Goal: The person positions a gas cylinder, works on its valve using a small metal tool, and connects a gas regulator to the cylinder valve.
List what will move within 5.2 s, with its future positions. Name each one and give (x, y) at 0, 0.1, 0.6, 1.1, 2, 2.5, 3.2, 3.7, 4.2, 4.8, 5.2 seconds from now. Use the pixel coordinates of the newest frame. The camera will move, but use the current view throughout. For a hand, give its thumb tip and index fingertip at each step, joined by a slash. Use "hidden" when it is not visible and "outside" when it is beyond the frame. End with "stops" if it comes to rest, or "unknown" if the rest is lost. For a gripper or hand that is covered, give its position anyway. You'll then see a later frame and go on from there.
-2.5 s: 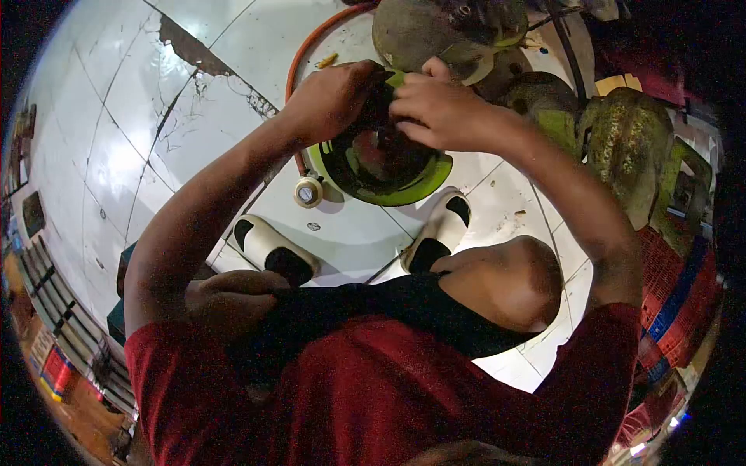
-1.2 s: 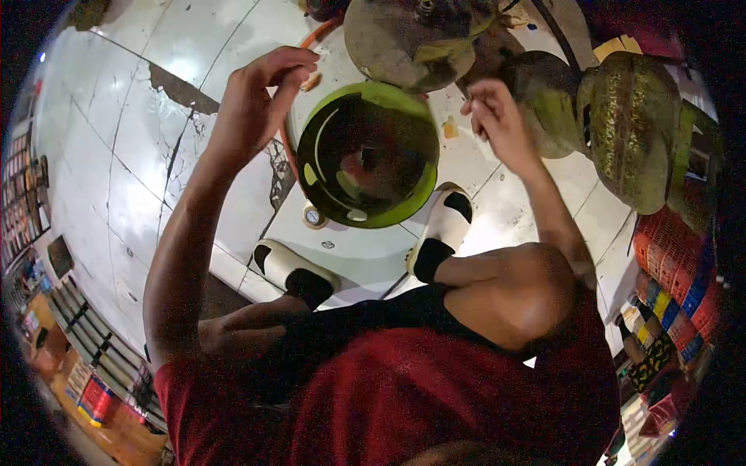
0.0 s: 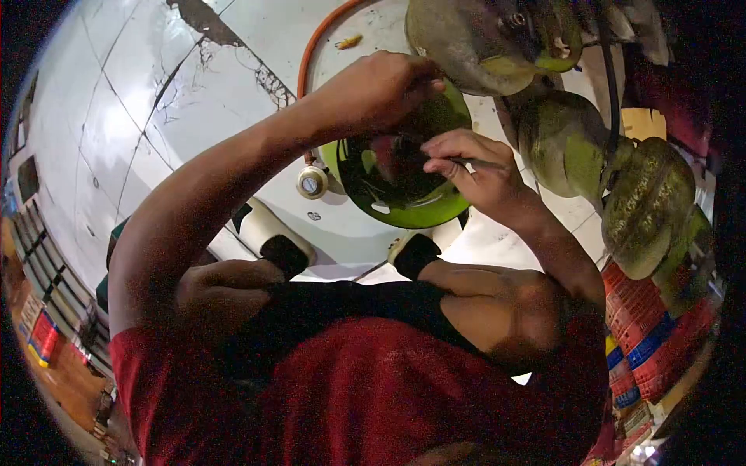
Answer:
bright green gas cylinder: (399, 157) (395, 156) (386, 155) (387, 152) (388, 154) (389, 155) (392, 153) (393, 153) (400, 152) (395, 140) (395, 140)
thin metal tool: (469, 162) (469, 166) (467, 168) (463, 168) (469, 167) (469, 165) (466, 163) (462, 168) (467, 154) (452, 118) (456, 103)
left hand: (434, 88)/(431, 83) (438, 87)/(431, 83) (437, 88)/(422, 85) (437, 91)/(424, 87) (436, 92)/(425, 85) (436, 92)/(426, 85) (431, 91)/(423, 85) (432, 91)/(421, 86) (435, 80)/(437, 71) (297, 174)/(318, 162) (309, 154)/(323, 134)
right hand: (432, 166)/(437, 153) (429, 170)/(434, 157) (428, 166)/(425, 159) (426, 166)/(424, 159) (423, 166)/(420, 159) (422, 163)/(423, 158) (423, 164)/(422, 158) (421, 165)/(420, 161) (442, 145)/(447, 138) (473, 141)/(479, 120) (482, 108)/(483, 101)

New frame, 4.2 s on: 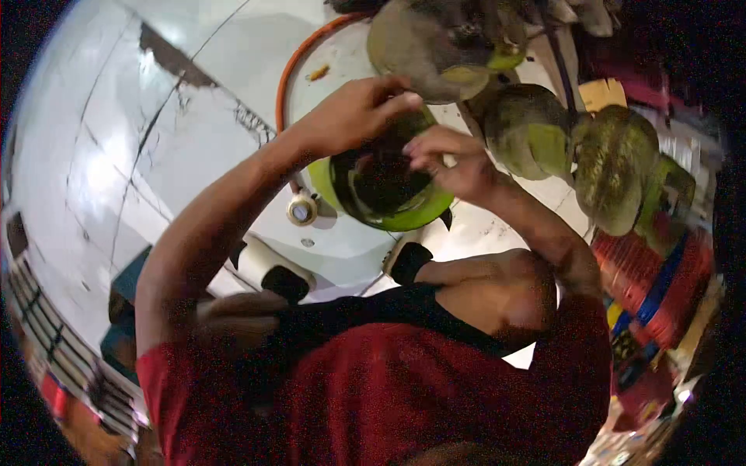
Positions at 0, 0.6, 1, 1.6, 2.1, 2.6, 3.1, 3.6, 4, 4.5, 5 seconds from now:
gas regulator with orange hose: (302, 210) hidden hidden (264, 168) (246, 153) (231, 149) (105, 46) (89, 35) (127, 8) outside outside
thin metal tool: (441, 158) (418, 129) (418, 115) (451, 158) stops
left hand: (405, 98)/(404, 89) (288, 203)/(306, 189) (297, 183)/(307, 162) (242, 154)/(253, 136) (222, 148)/(230, 127) (206, 146)/(215, 122) (123, 64)/(144, 46) (107, 53)/(128, 34) (140, 37)/(166, 19) (171, 35)/(201, 18) (189, 35)/(217, 22)
right hand: (418, 153)/(421, 146) (444, 147)/(446, 126) (447, 115)/(447, 108) (509, 19)/(506, 11) (410, 53)/(397, 41) (327, 64)/(318, 62) (289, 70)/(290, 67) (206, 73)/(191, 74) (433, 3)/outside (473, 25)/(471, 22) (467, 19)/(475, 20)

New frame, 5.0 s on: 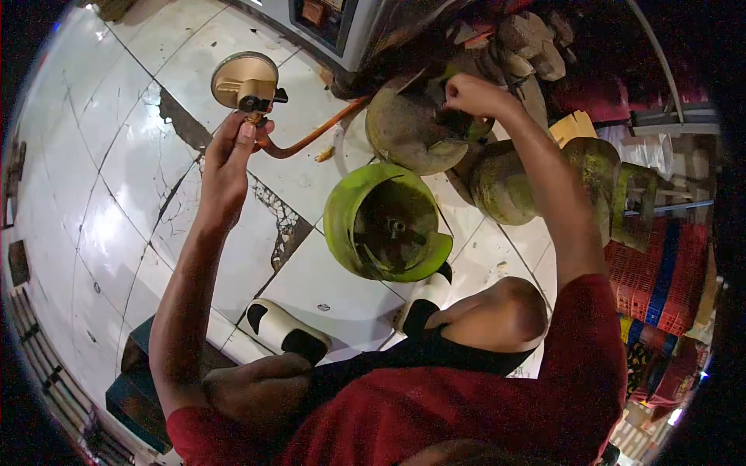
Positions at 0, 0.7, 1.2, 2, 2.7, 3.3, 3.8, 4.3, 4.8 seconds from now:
gas regulator with orange hose: (246, 84) (272, 78) (366, 95) (487, 101) (498, 110) (475, 113) (460, 104) (439, 76) hidden
left hand: (247, 122)/(264, 113) (270, 115)/(281, 109) (332, 127)/(333, 118) (429, 125)/(426, 109) (436, 110)/(443, 95) (418, 117)/(421, 108) (423, 122)/(423, 111) (439, 110)/(428, 111) (433, 80)/(435, 75)
right hand: (445, 100)/(451, 98) (447, 105)/(446, 106) (447, 108)/(443, 104) (443, 102)/(436, 98) (470, 84)/(459, 79) (458, 91)/(448, 84) (447, 74)/(443, 71) (448, 88)/(447, 98) (455, 109)/(459, 115)

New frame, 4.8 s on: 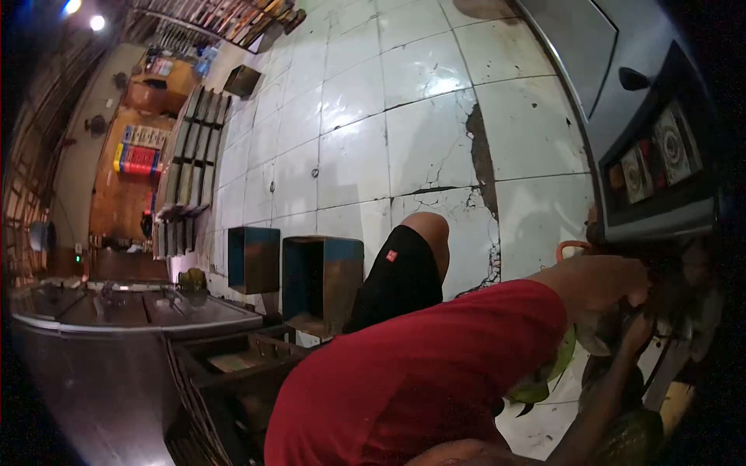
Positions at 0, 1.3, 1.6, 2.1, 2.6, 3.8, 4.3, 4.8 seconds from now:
bright green gas cylinder: (545, 367) (545, 367) (545, 367) (545, 367) (545, 367) (536, 347) (533, 352) (535, 354)
gas regulator with orange hose: hidden hidden hidden hidden (631, 317) (633, 334) stops
left hand: (631, 307)/(636, 304) (630, 306)/(643, 313) (633, 287)/(641, 286) (549, 301)/(565, 282) (549, 300)/(569, 276) (609, 230)/(620, 202) unknown
right hand: (638, 314)/(637, 318) (646, 304)/(649, 303) (644, 303)/(645, 305) (638, 308)/(640, 309) (642, 300)/(641, 309) (522, 352)/(534, 349) (510, 343)/(517, 351) (513, 342)/(516, 350)

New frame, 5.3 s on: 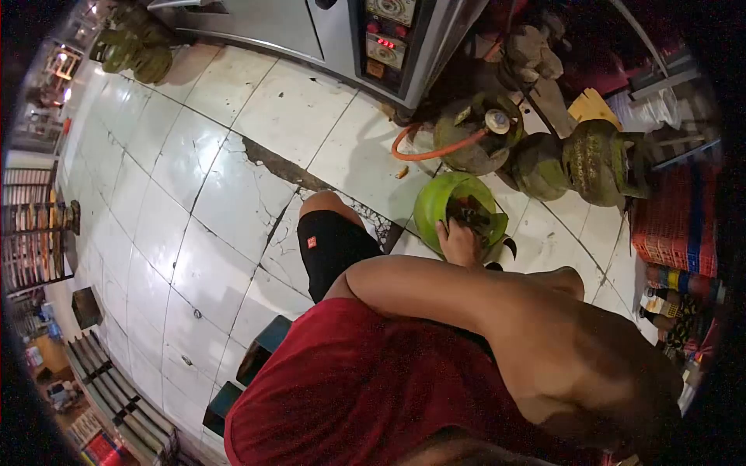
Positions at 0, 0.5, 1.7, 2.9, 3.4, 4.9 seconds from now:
left hand: (594, 438)/(641, 432) (561, 390)/(611, 384) (448, 216)/(456, 205) (504, 371)/(519, 358) (499, 364)/(519, 349) (498, 308)/(504, 295)
right hand: (438, 223)/(449, 220) (438, 223)/(449, 225) (462, 208)/(461, 216) (490, 192)/(480, 199) (491, 192)/(484, 198) (483, 193)/(482, 200)

